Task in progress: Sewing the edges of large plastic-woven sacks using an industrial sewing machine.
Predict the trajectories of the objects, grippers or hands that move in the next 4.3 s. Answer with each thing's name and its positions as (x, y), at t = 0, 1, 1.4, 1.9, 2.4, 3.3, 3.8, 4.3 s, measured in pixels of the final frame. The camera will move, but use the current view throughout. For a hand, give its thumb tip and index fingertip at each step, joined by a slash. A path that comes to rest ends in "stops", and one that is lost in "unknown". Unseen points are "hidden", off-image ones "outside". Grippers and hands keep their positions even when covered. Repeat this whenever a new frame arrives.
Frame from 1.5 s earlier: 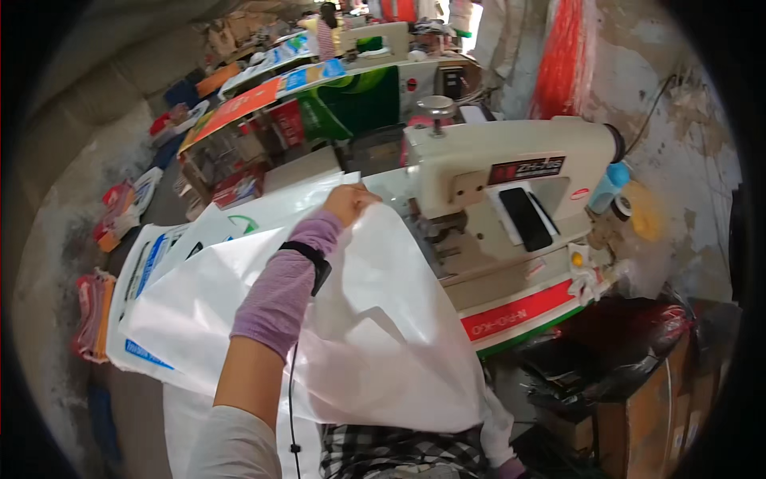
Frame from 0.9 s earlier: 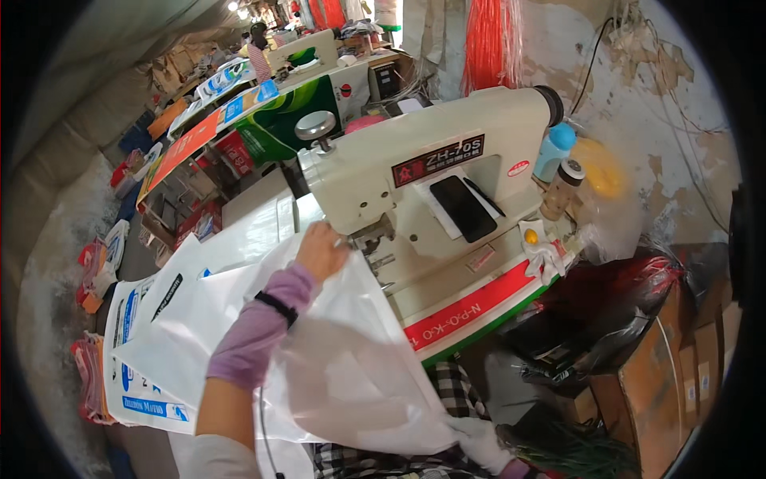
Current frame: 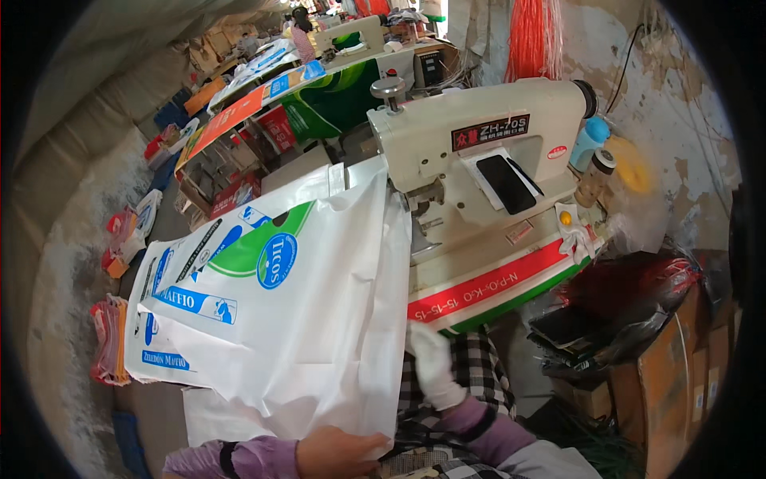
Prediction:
white woven sack with cow print: (299, 311) (315, 254) (334, 259) (292, 305) (295, 282) (280, 273) (237, 319) (209, 389)
left hand: (384, 466)/(379, 453) (435, 372)/(437, 368) (380, 375)/(376, 370) outside (399, 367)/(389, 341) (217, 252)/(206, 252) (89, 249)/(88, 254) outside
right hand: (417, 334)/(401, 323) (419, 292)/(419, 295) (446, 333)/(446, 307) (405, 411)/(411, 383) (446, 434)/(448, 420) (409, 407)/(404, 396) (543, 416)/(535, 401) (331, 419)/(313, 417)

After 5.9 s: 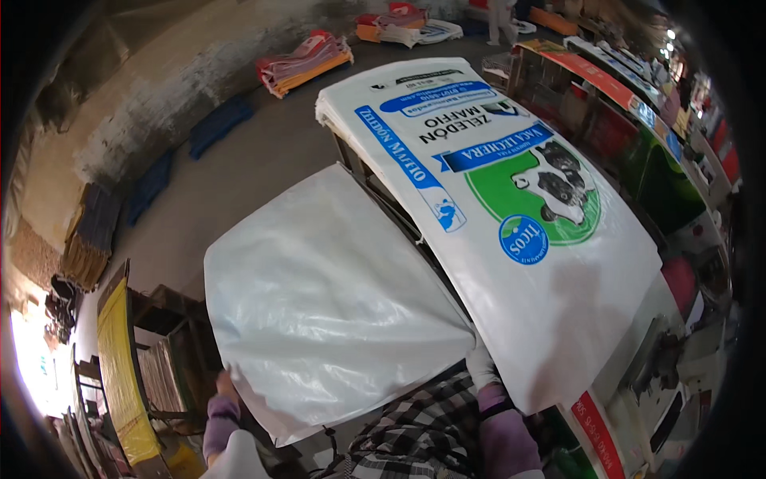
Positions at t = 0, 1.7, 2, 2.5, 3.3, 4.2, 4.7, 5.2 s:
white woven sack with cow print: (333, 309) (423, 388) stops
white woven sack with cow print: (521, 216) (532, 210) (507, 198) (491, 234) (474, 249) (528, 324) (578, 230) (554, 282)
left hand: (227, 363)/(236, 368) (559, 329)/(554, 327) (560, 334)/(559, 324) (424, 416)/(424, 409) (556, 110)/(563, 106) (640, 353)/(645, 358) (580, 295)/(576, 268) outside
right hand: (470, 341)/(480, 323) (555, 371)/(560, 362) (541, 377)/(540, 365) (597, 352)/(594, 343) (575, 440)/(577, 430) outside/(533, 473) (620, 401)/(629, 391) (578, 440)/(587, 426)

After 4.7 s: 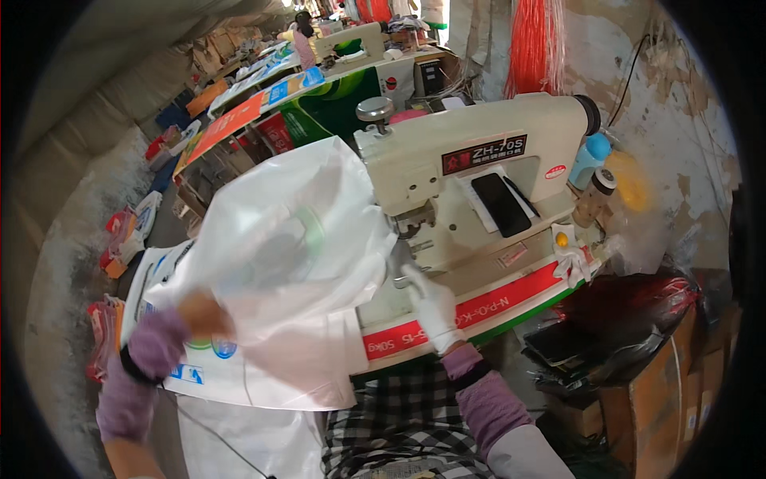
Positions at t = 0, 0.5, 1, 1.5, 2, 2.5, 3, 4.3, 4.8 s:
white woven sack with cow print: (281, 257) (292, 328) (311, 331) (311, 303) (306, 332) (259, 334) (292, 318) (282, 314) (257, 387)
left hand: (243, 344)/(231, 334) (383, 470)/(376, 463) (342, 304)/(357, 306) (407, 449)/(421, 443) (286, 475)/(288, 469) (256, 467)/(242, 460) (404, 429)/(405, 421) (249, 365)/(241, 343) (151, 285)/(150, 281)
right hand: (415, 288)/(413, 272) (405, 366)/(402, 348) (423, 399)/(422, 361) (404, 313)/(405, 312) (439, 374)/(423, 361) (336, 383)/(344, 361) (425, 471)/(429, 463) (378, 408)/(381, 401) (495, 478)/(481, 466)

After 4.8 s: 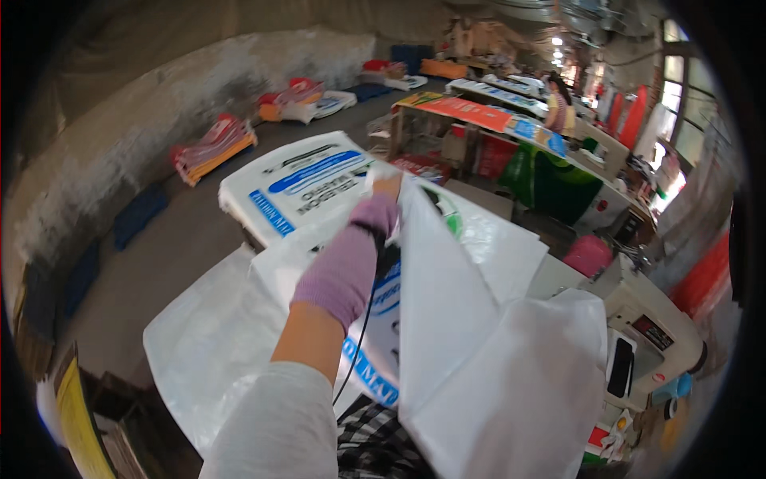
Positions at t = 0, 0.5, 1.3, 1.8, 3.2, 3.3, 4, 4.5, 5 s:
white woven sack with cow print: (437, 341) (308, 284) (282, 298) (292, 321) (281, 353) (284, 355) (285, 363) (300, 355) (298, 356)
left hand: (393, 178)/(392, 175) (157, 173)/(172, 164) (278, 388)/(273, 383) (301, 406)/(296, 401) (223, 443)/(231, 443) (235, 451)/(240, 452) (244, 472)/(232, 465) (287, 469)/(269, 438) (310, 449)/(303, 429)
right hand: outside (350, 456)/(343, 439) (441, 307)/(422, 292) (416, 302)/(401, 299) (391, 389)/(388, 372) (394, 386)/(392, 366) (412, 378)/(422, 366) stops

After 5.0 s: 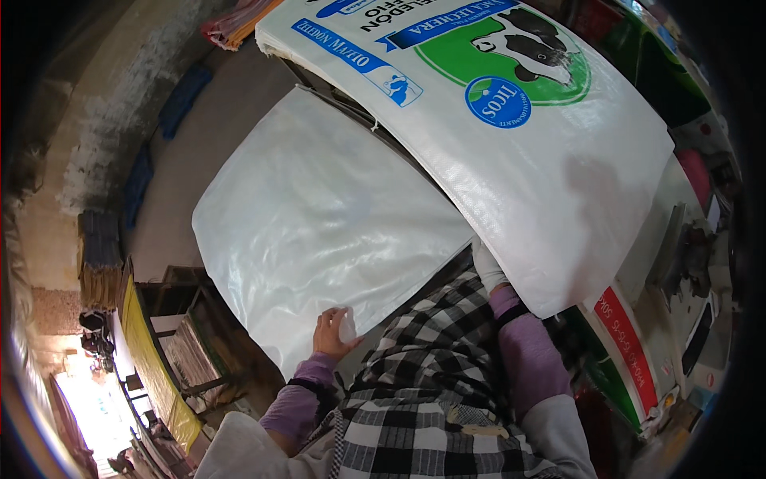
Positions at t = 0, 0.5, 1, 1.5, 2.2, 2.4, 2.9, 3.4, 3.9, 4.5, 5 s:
white woven sack with cow print: (321, 230) (320, 230) (343, 215) stops
white woven sack with cow print: (503, 96) (503, 96) (503, 96) (503, 96) (503, 96) (526, 95) (540, 87) (525, 82) (518, 71) (509, 70) (468, 84)
left hand: (354, 333)/(344, 310) (336, 339)/(333, 332) (389, 280)/(397, 275) (574, 296)/(596, 264) (565, 253)/(577, 224) (572, 243)/(567, 235) (570, 199)/(570, 202) (569, 235)/(564, 234) (568, 193)/(560, 195) (522, 242)/(508, 244) (458, 324)/(461, 314)
right hand: (474, 235)/(488, 218) (474, 234)/(484, 223) (459, 294)/(459, 288) unknown

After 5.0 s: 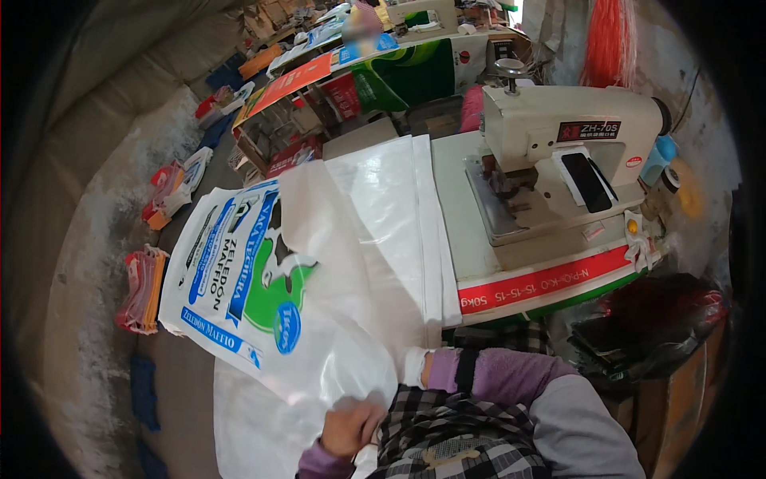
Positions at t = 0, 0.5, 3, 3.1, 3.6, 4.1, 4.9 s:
white woven sack with cow print: (287, 281) (308, 290) (424, 283) (424, 282) (427, 266) (366, 228) (406, 283)
left hand: (380, 414)/(376, 407) (329, 468)/(322, 475) (453, 172)/(468, 171) (464, 182)/(478, 182) (490, 244)/(484, 244) (341, 342)/(342, 341) (500, 462)/(500, 454)
right hand: (354, 344)/(348, 339) (435, 230)/(422, 224) (557, 400)/(557, 385) (548, 403)/(545, 387) (534, 377)/(528, 364) (517, 249)/(512, 242) (481, 329)/(481, 308)

